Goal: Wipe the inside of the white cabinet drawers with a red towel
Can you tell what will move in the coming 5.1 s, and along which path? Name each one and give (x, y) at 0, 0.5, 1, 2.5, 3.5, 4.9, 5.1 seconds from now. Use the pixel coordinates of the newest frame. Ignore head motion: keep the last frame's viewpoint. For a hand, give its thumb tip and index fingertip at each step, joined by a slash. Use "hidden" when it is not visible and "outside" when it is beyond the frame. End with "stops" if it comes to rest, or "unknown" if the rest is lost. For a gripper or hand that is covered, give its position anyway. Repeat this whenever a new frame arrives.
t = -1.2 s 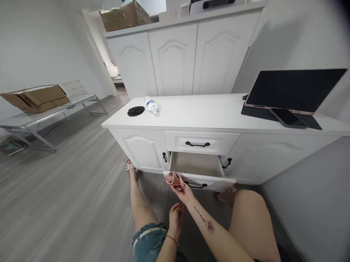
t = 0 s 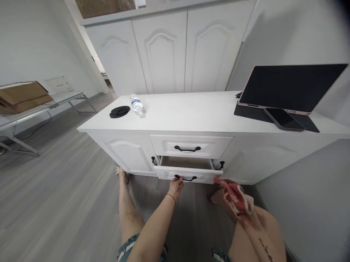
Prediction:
red patterned towel: hidden (221, 195) (217, 194) (184, 256) hidden hidden (259, 240)
white drawer with black handle: (189, 146) (189, 146) (189, 146) (189, 146) (189, 146) (190, 170) (190, 173)
white drawer with black handle: (187, 172) (187, 165) (186, 162) (187, 168) (187, 168) hidden hidden
left hand: (183, 177)/(179, 179) (183, 167)/(180, 168) (182, 164)/(180, 164) (165, 215)/(169, 214) (182, 165)/(179, 163) (186, 183)/(183, 186) (185, 191)/(183, 192)

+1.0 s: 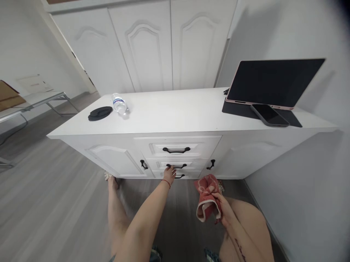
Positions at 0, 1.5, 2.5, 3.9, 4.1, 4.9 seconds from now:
red patterned towel: (208, 197) outside hidden hidden (251, 257) (158, 167)
white drawer with black handle: (177, 147) (177, 147) (177, 147) (179, 175) (179, 178) (177, 188)
white drawer with black handle: (177, 164) (176, 173) (176, 173) hidden hidden hidden
left hand: (173, 166)/(171, 167) (148, 235)/(154, 231) (170, 171)/(167, 168) (173, 192)/(171, 194) (172, 203)/(171, 201) (171, 210)/(170, 207)
right hand: (211, 193)/(210, 192) (197, 234)/(197, 215) unknown

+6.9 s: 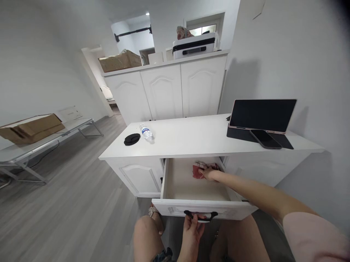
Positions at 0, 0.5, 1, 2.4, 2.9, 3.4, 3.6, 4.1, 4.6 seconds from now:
red patterned towel: (201, 170) (196, 193) (234, 176) hidden (226, 200) (219, 211) (202, 212) (200, 205) (196, 198)
white drawer with black handle: (199, 199) (200, 200) (200, 196) (200, 190) stops
left hand: (195, 214)/(195, 217) (195, 215)/(196, 216) (196, 212)/(195, 214) (191, 205)/(194, 196) (190, 208)/(192, 208) (192, 209)/(192, 208) (190, 215)/(193, 211) (181, 252)/(185, 256) (185, 217)/(185, 214)
right hand: (207, 183)/(199, 173) (203, 206)/(199, 200) (242, 178)/(236, 167) unknown

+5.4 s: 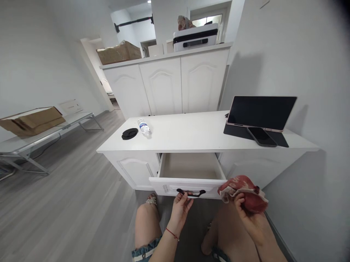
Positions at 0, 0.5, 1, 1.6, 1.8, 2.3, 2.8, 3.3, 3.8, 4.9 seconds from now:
red patterned towel: (243, 194) (232, 204) (217, 214) (215, 222) (215, 226) (203, 246) outside (202, 256) (205, 192) (215, 191)
white drawer with black handle: (191, 180) (190, 171) (188, 162) stops
left hand: (186, 193)/(185, 193) (186, 178)/(184, 180) (186, 164)/(183, 166) (186, 165)/(184, 167) (189, 187)/(187, 186) (183, 239)/(193, 241) outside/(190, 254) (192, 251)/(186, 231) (182, 189)/(180, 185) (186, 188)/(184, 187)
right hand: (248, 195)/(243, 188) (237, 202)/(238, 193) (222, 209)/(221, 200) (218, 216)/(214, 208) (218, 220)/(214, 211) (209, 232)/(207, 220) outside/(206, 251) (204, 242)/(199, 229) (206, 185)/(207, 183) (219, 184)/(217, 185)

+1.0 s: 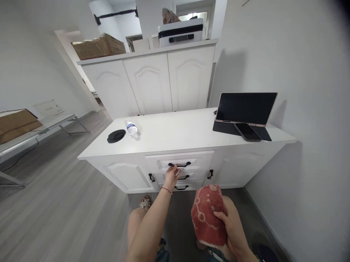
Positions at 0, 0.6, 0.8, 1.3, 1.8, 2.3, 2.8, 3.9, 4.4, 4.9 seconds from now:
red patterned towel: (209, 215) (207, 222) (207, 226) (196, 249) outside (196, 259) (198, 190) (207, 188) (211, 190) (202, 192)
white drawer with black handle: (182, 176) (182, 176) (182, 176) (182, 176) (182, 176) (182, 176) (182, 176) (181, 182) (182, 192) (181, 200)
left hand: (177, 164)/(174, 167) (178, 165)/(175, 168) (181, 188)/(179, 187) (176, 245)/(187, 245) outside/(184, 258) (185, 255)/(180, 234) (175, 190)/(173, 186) (179, 188)/(177, 187) (181, 205)/(180, 202) (182, 217)/(182, 213)
right hand: (213, 209)/(212, 200) (210, 216)/(207, 207) (211, 220)/(207, 210) (201, 234)/(199, 220) outside/(200, 252) (198, 244)/(193, 231) (198, 184)/(199, 181) (211, 182)/(209, 182) (214, 186)/(213, 188) (203, 185)/(203, 186)

